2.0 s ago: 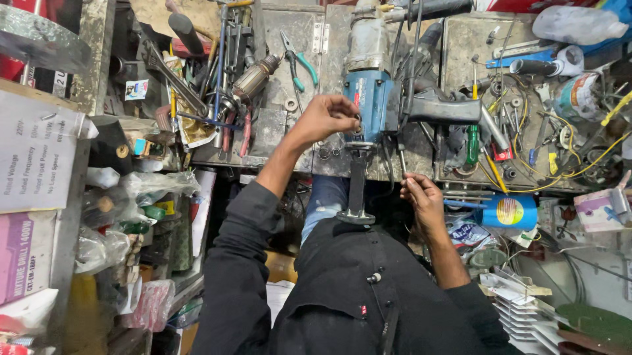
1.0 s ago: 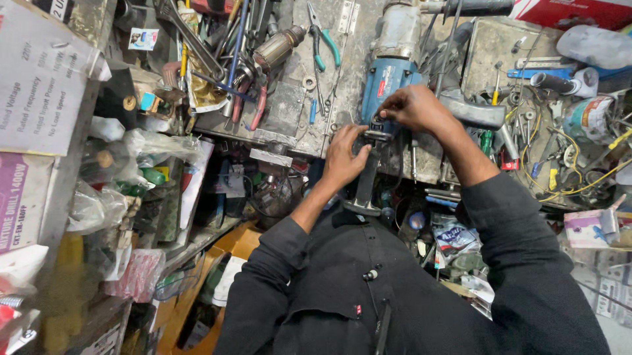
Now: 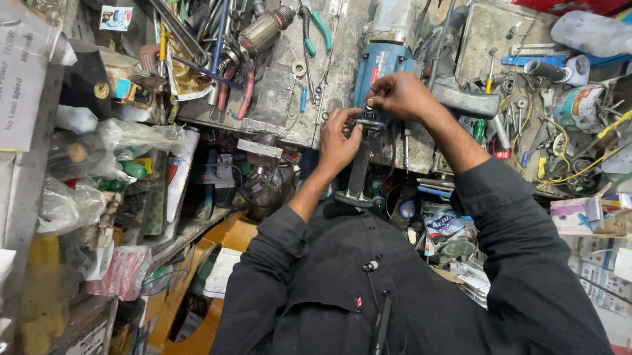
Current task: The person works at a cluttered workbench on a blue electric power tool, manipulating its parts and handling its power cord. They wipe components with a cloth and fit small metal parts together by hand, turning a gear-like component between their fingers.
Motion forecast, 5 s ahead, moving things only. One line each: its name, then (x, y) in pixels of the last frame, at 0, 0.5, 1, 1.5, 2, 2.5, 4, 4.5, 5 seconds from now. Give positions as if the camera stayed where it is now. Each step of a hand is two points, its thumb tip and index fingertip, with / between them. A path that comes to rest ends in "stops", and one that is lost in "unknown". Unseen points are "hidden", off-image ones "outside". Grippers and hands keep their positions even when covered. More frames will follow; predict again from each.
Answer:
blue electric mixer drill: (381, 69) (383, 74) (382, 74) (387, 72) (388, 70) (389, 68) (368, 85) stops
green and yellow screwdriver: (482, 120) (482, 120) (482, 120) (482, 120) (482, 120) (482, 120) (482, 120) (488, 124) (521, 120)
small black brush cap: (349, 128) (350, 130) (341, 130) (351, 132) (354, 131) (348, 122) (353, 120) (352, 119) (352, 114)
left hand: (359, 125)/(360, 110) (362, 127)/(362, 112) (355, 125)/(354, 113) (364, 126)/(367, 112) (366, 126)/(368, 110) (360, 120)/(361, 111) (354, 117)/(351, 113) (353, 114)/(349, 111) (353, 111)/(352, 107)
right hand: (370, 104)/(371, 99) (372, 113)/(370, 106) (376, 109)/(375, 104) (379, 107)/(377, 103) (379, 105)/(378, 101) (375, 105)/(375, 100) (469, 141)/(477, 141) (485, 142)/(498, 138) (547, 119)/(555, 117)

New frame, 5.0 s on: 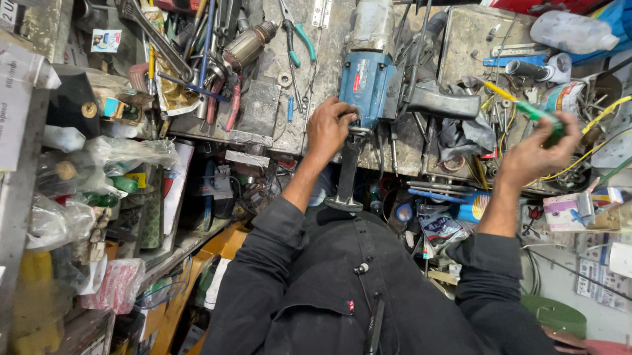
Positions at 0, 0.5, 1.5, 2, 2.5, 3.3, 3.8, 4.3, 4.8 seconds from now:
blue electric mixer drill: (366, 84) (368, 78) (367, 72) (371, 64) (367, 71) (362, 79) stops
green and yellow screwdriver: (519, 105) (427, 95) hidden hidden hidden (334, 95) (334, 87) (334, 94) (327, 75)
left hand: (354, 115)/(353, 112) (359, 113)/(357, 107) (360, 114)/(357, 110) (353, 116)/(347, 114) (357, 114)/(352, 109) (351, 103)/(351, 99) (353, 100)/(347, 96) (350, 105)/(345, 101) (348, 108)/(351, 104)
right hand: (549, 116)/(558, 113) (466, 84)/(483, 67) (360, 101)/(361, 61) (336, 103)/(327, 58) (338, 93)/(308, 76) (325, 89)/(295, 84) (330, 72)/(300, 67) (317, 86)/(297, 78) (317, 91)/(312, 65)

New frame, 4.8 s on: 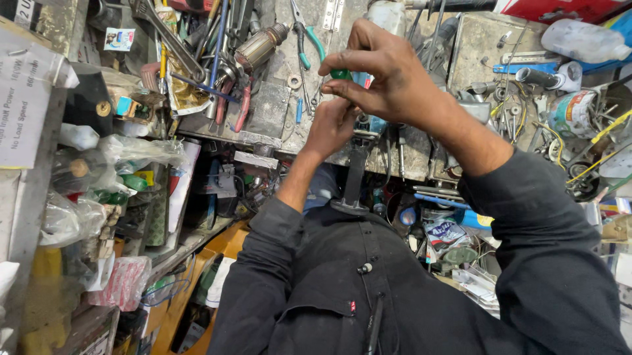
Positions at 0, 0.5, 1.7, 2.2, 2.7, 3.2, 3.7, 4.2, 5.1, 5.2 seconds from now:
blue electric mixer drill: (373, 83) (373, 83) (373, 83) (373, 83) (373, 83) (373, 83) (373, 83) (373, 83) (364, 88) (360, 89)
green and yellow screwdriver: (342, 77) (350, 75) (350, 83) (346, 80) (349, 83) (350, 78) (349, 68) (354, 78) (310, 49) (313, 53)
left hand: (357, 110)/(359, 106) (363, 104)/(362, 94) (354, 94)/(348, 74) (358, 94)/(361, 79) (356, 96)/(359, 82) (353, 94)/(354, 73) (356, 95)/(356, 76) (360, 95)/(365, 76) (313, 56)/(300, 38) (312, 56)/(302, 35)
right hand: (329, 92)/(325, 66) (339, 88)/(338, 69) (340, 89)/(334, 71) (340, 92)/(333, 70) (345, 87)/(335, 70) (344, 86)/(331, 64) (340, 86)/(337, 55) (351, 92)/(341, 58) (473, 95)/(476, 88) (459, 95)/(467, 84)

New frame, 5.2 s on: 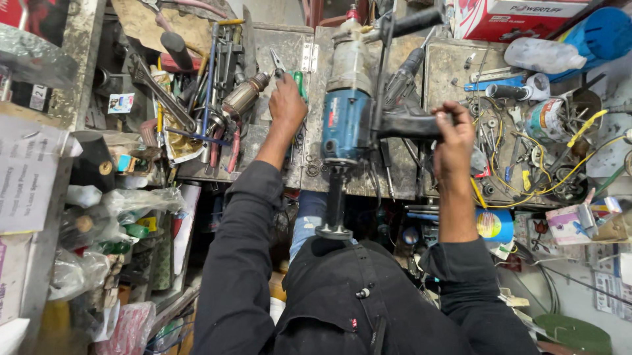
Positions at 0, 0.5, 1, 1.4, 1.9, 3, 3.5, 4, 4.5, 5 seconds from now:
blue electric mixer drill: (348, 118) (325, 115) (318, 113) (321, 113) (333, 100) (344, 101) (347, 100) (354, 103) (366, 113) (366, 113)
green and yellow screwdriver: (300, 91) (299, 110) stops
grey power cord with plug: (376, 187) (376, 187) (384, 125) (407, 102) (424, 86) (399, 132) (394, 126) (393, 133) (401, 134) (372, 115)
left hand: (300, 93)/(289, 76) (384, 128)/(366, 84) (372, 116)/(359, 104) (377, 117)/(366, 105) (370, 77)/(351, 61) (377, 101)/(354, 72) (380, 98)/(357, 68) (390, 107)/(377, 78) (392, 144)/(392, 110) (432, 174)/(439, 175)
right hand: (440, 115)/(447, 104) (409, 111)/(401, 93) (388, 39)/(380, 50) (453, 43)/(446, 57) (477, 132)/(472, 143) (453, 145)/(432, 154) (434, 130)/(414, 127) (423, 127)/(413, 106) (429, 130)/(426, 120) (447, 171)/(432, 154)

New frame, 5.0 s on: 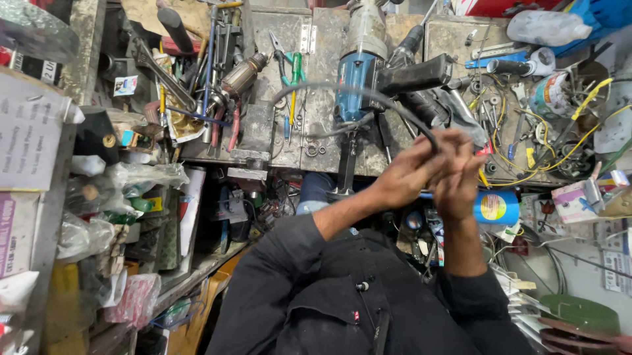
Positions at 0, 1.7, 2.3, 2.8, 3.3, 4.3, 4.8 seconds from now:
grey power cord with plug: (380, 99) (351, 15) (449, 158) (351, 35) (328, 20) (330, 44) (328, 48)
right hand: (460, 156)/(444, 139) (425, 239)/(420, 238) (459, 174)/(467, 179) (431, 230)/(430, 242) (523, 265)/(503, 262) (580, 113)/(562, 124) (559, 130)/(576, 99)

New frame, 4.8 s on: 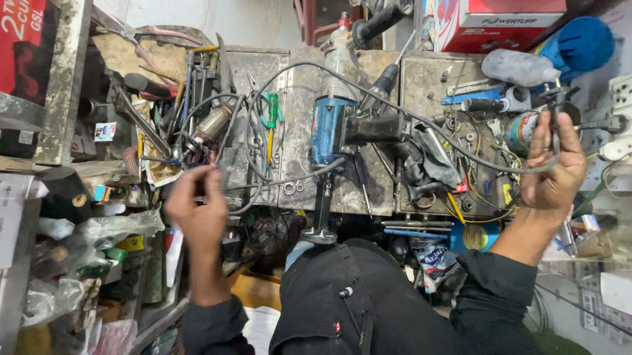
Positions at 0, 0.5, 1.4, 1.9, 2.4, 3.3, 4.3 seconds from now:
blue electric mixer drill: (333, 127) (334, 125) (330, 124) (315, 126) (316, 126) (321, 127) (315, 128)
grey power cord with plug: (314, 65) (303, 58) (305, 50) (290, 51) (297, 49) (298, 48) (292, 45)
left hand: (220, 174)/(217, 172) (381, 135)/(373, 101) (318, 136)/(316, 114) (329, 128)/(327, 115) (309, 124)/(303, 114) (314, 124)/(310, 114) (299, 122)/(293, 111)
right hand: (543, 150)/(560, 119) (558, 111)/(555, 106) (582, 101)/(584, 95) (628, 85)/(630, 62) (611, 88)/(606, 79) (599, 86)/(595, 80) (425, 134)/(434, 125)

